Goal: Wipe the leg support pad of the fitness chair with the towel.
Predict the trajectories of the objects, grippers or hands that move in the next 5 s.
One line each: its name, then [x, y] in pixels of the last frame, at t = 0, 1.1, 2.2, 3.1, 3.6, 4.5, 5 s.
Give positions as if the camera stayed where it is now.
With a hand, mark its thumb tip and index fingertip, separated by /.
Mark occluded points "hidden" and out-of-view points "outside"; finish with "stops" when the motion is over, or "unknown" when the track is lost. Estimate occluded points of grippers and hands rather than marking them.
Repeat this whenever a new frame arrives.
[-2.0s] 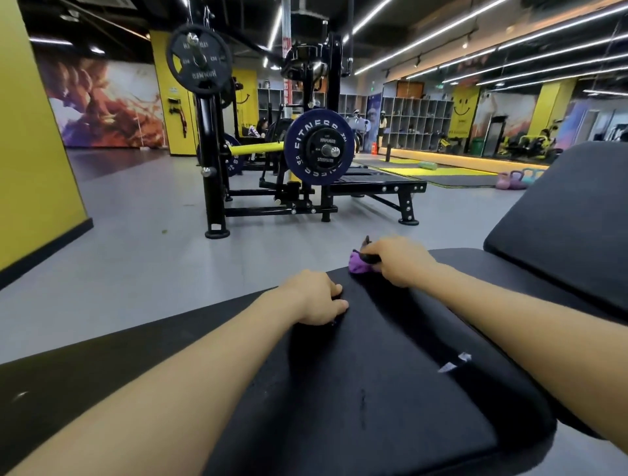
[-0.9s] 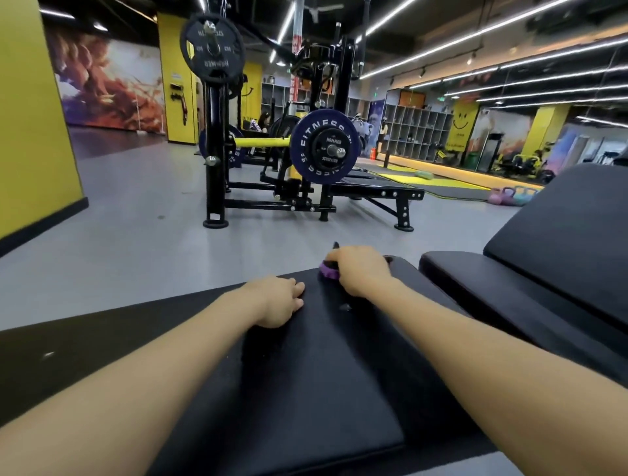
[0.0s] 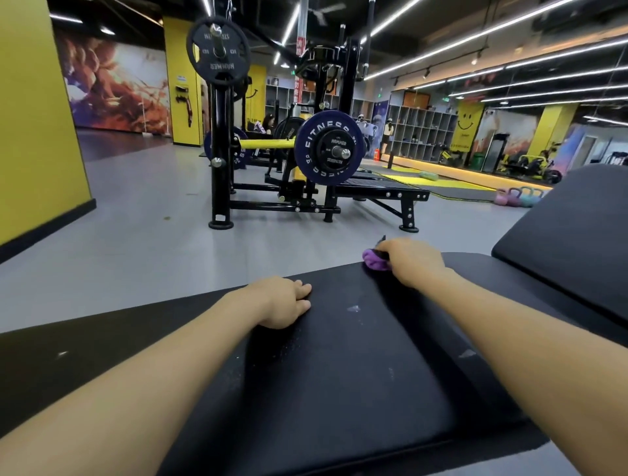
purple and black towel: [376, 258] [398, 270] [400, 287] [375, 279] [395, 280] [452, 320] [457, 328]
left hand: [308, 299]/[311, 279] [305, 298]/[307, 279] [326, 321]/[312, 292] [326, 322]/[311, 293] [325, 321]/[311, 293] [398, 339]/[383, 321] [416, 349]/[384, 319]
right hand: [390, 258]/[383, 259] [413, 268]/[405, 271] [412, 285]/[405, 291] [392, 279]/[384, 282] [411, 281]/[392, 280] [480, 316]/[437, 303] [479, 322]/[441, 305]

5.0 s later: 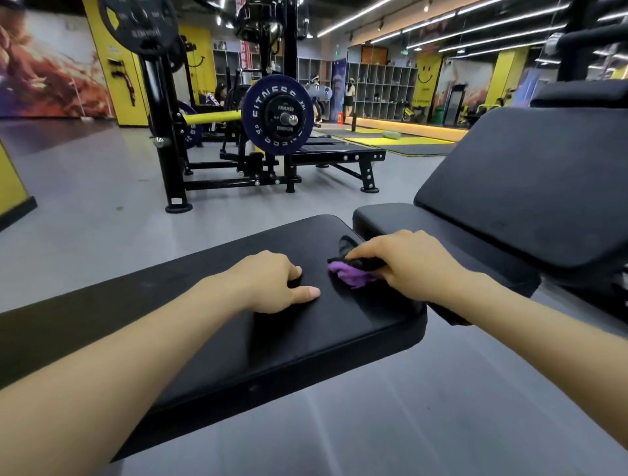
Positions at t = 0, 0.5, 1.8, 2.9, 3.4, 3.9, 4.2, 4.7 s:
purple and black towel: [354, 267] [347, 260] [361, 279] [366, 283] [354, 286] [355, 298] [308, 265] [310, 254]
left hand: [318, 288]/[300, 269] [318, 294]/[301, 271] [313, 303]/[297, 267] [316, 298]/[298, 259] [281, 355]/[266, 290] stops
right hand: [371, 259]/[341, 249] [359, 254]/[337, 241] [363, 290]/[359, 265] [363, 292]/[365, 273] [341, 294]/[341, 289] [348, 320]/[339, 299] [298, 274]/[297, 260] [299, 259]/[304, 244]

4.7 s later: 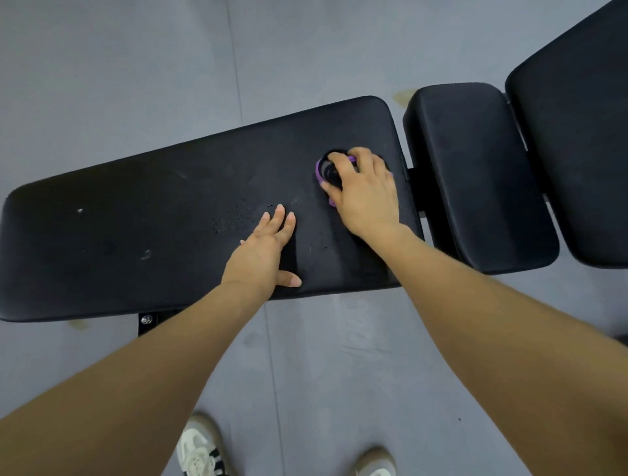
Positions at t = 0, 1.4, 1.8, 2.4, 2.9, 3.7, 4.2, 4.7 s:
purple and black towel: [339, 174] [290, 268] [286, 258] [267, 245] [244, 233] [298, 134] [245, 152] [225, 159]
left hand: [296, 280]/[291, 209] [254, 288]/[242, 223] [256, 287]/[242, 223] [248, 284]/[235, 223] [225, 284]/[204, 214] [225, 280]/[204, 212] [226, 278]/[202, 210] [173, 252]/[146, 193]
right hand: [326, 182]/[336, 155] [290, 292]/[284, 256] [271, 279]/[274, 245] [259, 268]/[258, 230] [235, 261]/[232, 227] [284, 151]/[299, 121] [235, 165]/[247, 134] [215, 177]/[226, 143]

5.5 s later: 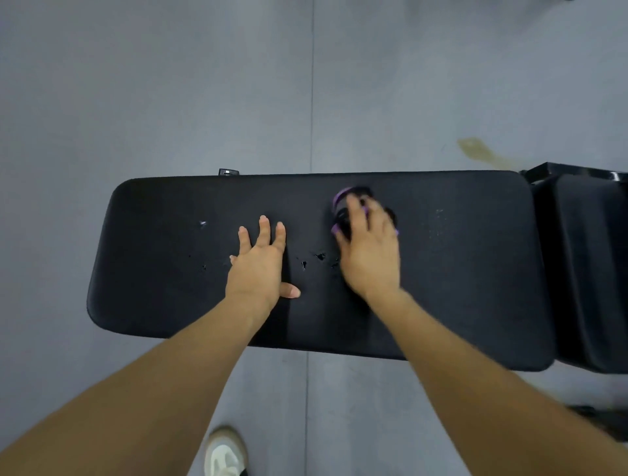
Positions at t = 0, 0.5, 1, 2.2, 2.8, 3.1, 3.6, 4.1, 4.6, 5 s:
purple and black towel: [357, 210] [373, 202] [330, 179] [292, 266] [281, 250] [290, 169] [321, 174] [351, 227] [362, 283] [276, 310]
left hand: [295, 289]/[277, 219] [296, 289]/[280, 218] [296, 291]/[279, 219] [231, 299]/[213, 228] [213, 312]/[197, 232] stops
right hand: [340, 229]/[354, 200] [353, 219]/[368, 190] [319, 198]/[327, 165] [274, 289]/[284, 254] [265, 275]/[275, 239] [272, 180]/[292, 150] [307, 185]/[324, 158] [341, 241]/[353, 210] [348, 297]/[364, 267] [288, 343]/[280, 298]

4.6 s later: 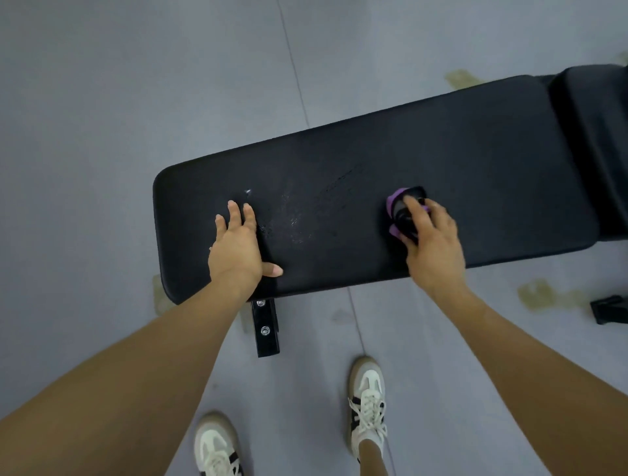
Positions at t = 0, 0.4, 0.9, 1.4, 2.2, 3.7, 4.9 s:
purple and black towel: [409, 211] [337, 255] [317, 267] [327, 252] [311, 192] [297, 140] [313, 305]
left hand: [277, 270]/[244, 201] [276, 269]/[244, 200] [276, 270]/[246, 200] [276, 271]/[245, 200] [276, 271]/[244, 202] [278, 269]/[244, 199] [311, 314]/[304, 283]
right hand: [399, 227]/[407, 197] [355, 282]/[339, 242] [333, 298]/[314, 258] [334, 278]/[328, 240] [308, 215]/[310, 175] [299, 160]/[291, 121] [325, 268]/[309, 283]

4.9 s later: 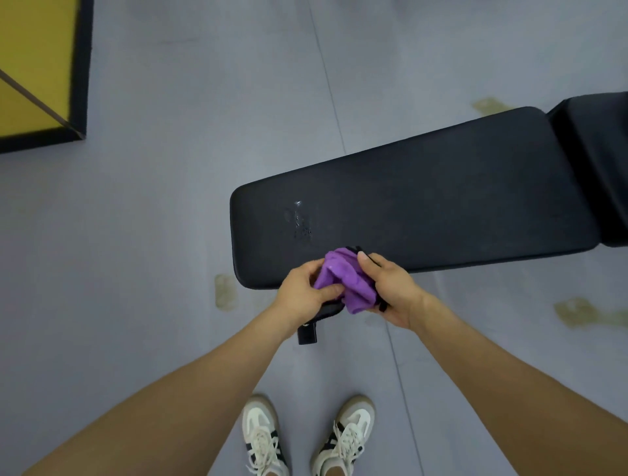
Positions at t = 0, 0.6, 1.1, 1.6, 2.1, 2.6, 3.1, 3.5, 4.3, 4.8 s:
purple and black towel: [346, 280] [349, 282] [340, 268] [337, 243] [361, 225] [351, 219] [323, 237] [324, 181] [321, 190] [306, 197]
left hand: [345, 284]/[340, 265] [323, 282]/[335, 283] [339, 264]/[350, 251] [333, 228]/[333, 229] [332, 228]/[320, 230] [279, 248]/[266, 208] stops
right hand: [356, 253]/[344, 265] [370, 257]/[365, 255] [348, 268]/[342, 253] [354, 227]/[362, 238] [362, 216]/[382, 204] [346, 235]/[353, 203] [322, 253]/[321, 225] [322, 191]/[326, 168] [321, 196]/[321, 173] [310, 208]/[307, 182]

